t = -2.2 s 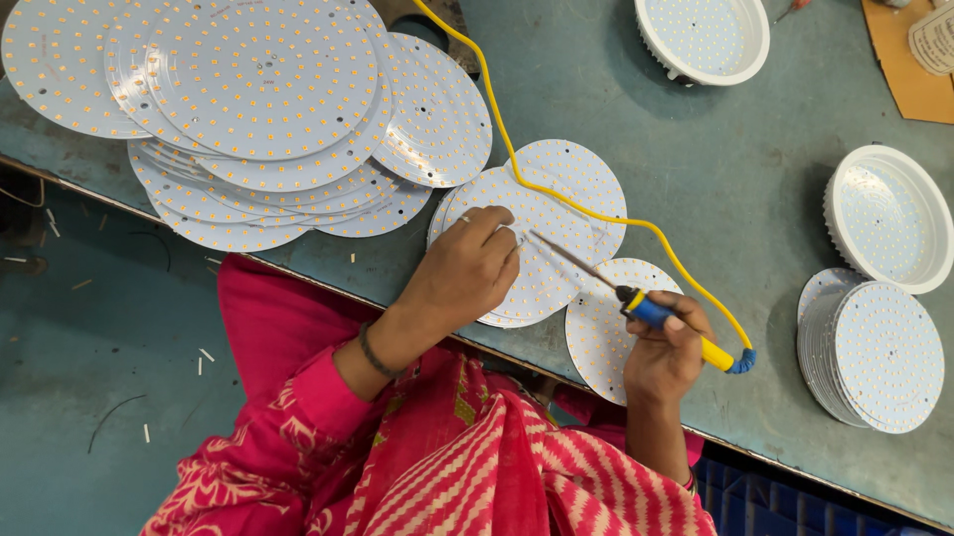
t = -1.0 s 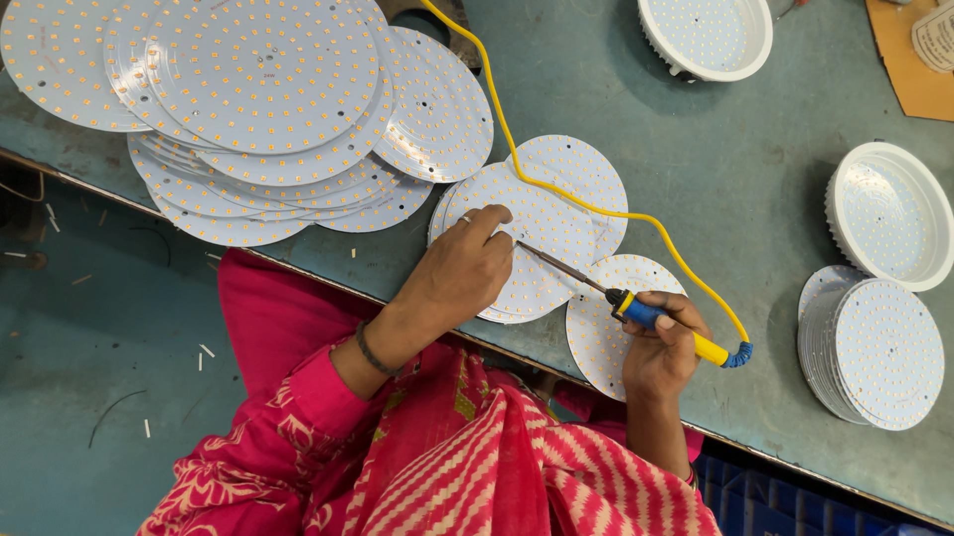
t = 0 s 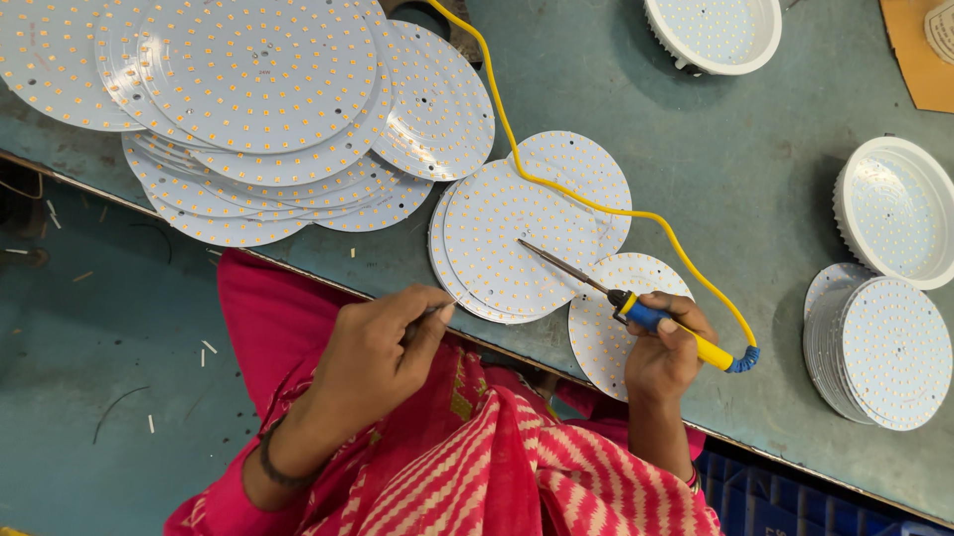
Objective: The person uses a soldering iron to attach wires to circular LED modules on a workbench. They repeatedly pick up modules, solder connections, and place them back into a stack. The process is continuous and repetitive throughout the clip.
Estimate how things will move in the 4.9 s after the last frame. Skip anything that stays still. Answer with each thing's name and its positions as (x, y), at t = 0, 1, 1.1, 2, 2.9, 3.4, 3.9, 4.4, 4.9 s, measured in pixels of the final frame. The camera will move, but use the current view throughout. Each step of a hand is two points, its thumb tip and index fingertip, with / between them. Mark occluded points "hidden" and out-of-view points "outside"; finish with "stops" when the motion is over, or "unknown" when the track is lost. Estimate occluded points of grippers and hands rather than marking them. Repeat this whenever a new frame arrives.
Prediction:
blue and yellow soldering iron: (645, 314) (692, 306) (701, 309) (655, 267) (628, 293) (695, 307) (669, 324) (660, 330) (656, 328)
thin solder wire: (455, 302) (474, 372) (472, 397) hidden (508, 323) (483, 299) stops
round white LED module: (520, 238) (500, 267) (507, 269) (222, 88) stops
left hand: (448, 314)/(444, 303) (469, 354)/(488, 329) (458, 350)/(484, 327) (471, 299)/(468, 278) (460, 335)/(452, 327) (447, 329)/(435, 332) (451, 327)/(440, 328) stops
right hand: (671, 328)/(652, 301) (725, 327)/(711, 296) (734, 329)/(723, 298) (665, 318)/(678, 263) (598, 318)/(623, 311) (741, 339)/(714, 293) (704, 332)/(680, 309) (689, 338)/(666, 315) (684, 336)/(661, 313)

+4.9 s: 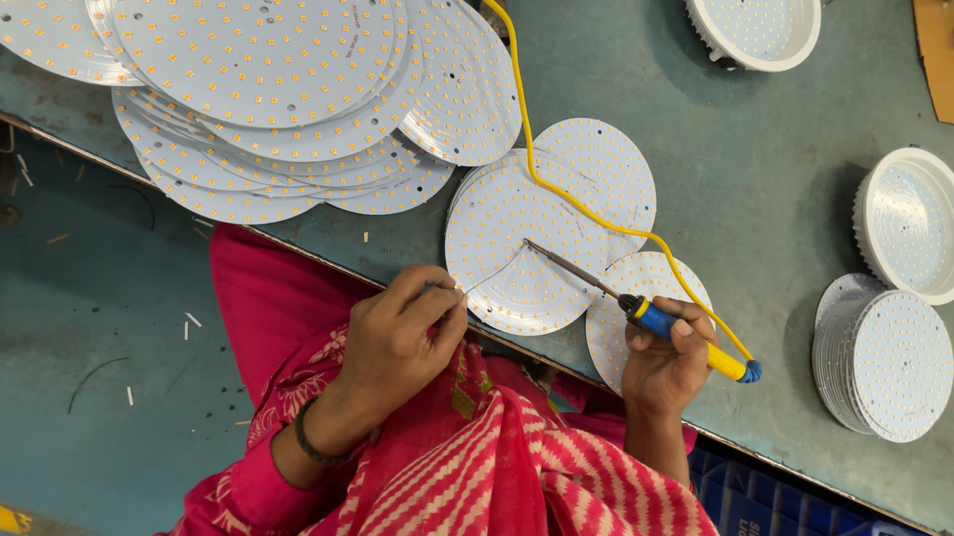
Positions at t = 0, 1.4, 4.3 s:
blue and yellow soldering iron: (656, 319) (673, 338) (706, 321)
left hand: (462, 302)/(453, 301) (484, 303)/(476, 306) (331, 210)/(325, 205)
right hand: (684, 329)/(662, 304) (703, 349)/(678, 328) (735, 334)/(712, 306)

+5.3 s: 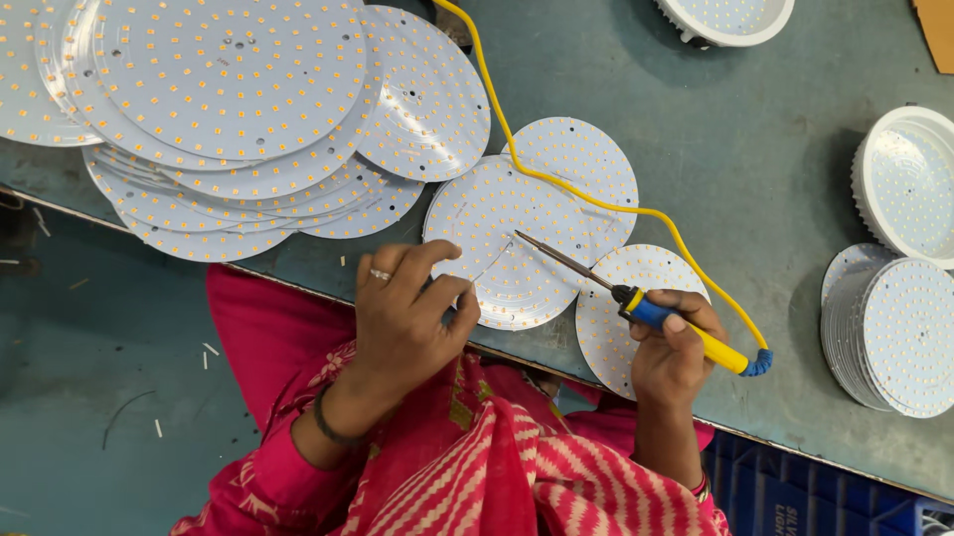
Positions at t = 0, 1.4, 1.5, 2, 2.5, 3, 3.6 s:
blue and yellow soldering iron: (650, 311) (647, 333) (640, 334) (634, 336) (625, 348) (646, 348) (717, 320)
thin solder wire: (490, 266) (484, 277) (485, 279) (483, 277) (485, 275) (485, 277) (456, 349)
round white LED module: (508, 243) (508, 243) (508, 243) (508, 243) (508, 243) (508, 243) (483, 275)
left hand: (466, 288)/(456, 292) (461, 299)/(452, 303) (465, 302)/(453, 306) (464, 297)/(455, 303) (465, 296)/(456, 302) (458, 300)/(450, 304) (429, 363)/(440, 338)
right hand: (677, 324)/(658, 299) (673, 346)/(655, 317) (663, 348)/(648, 318) (657, 349)/(640, 322) (639, 363)/(628, 336) (662, 367)/(649, 335) (750, 339)/(733, 311)

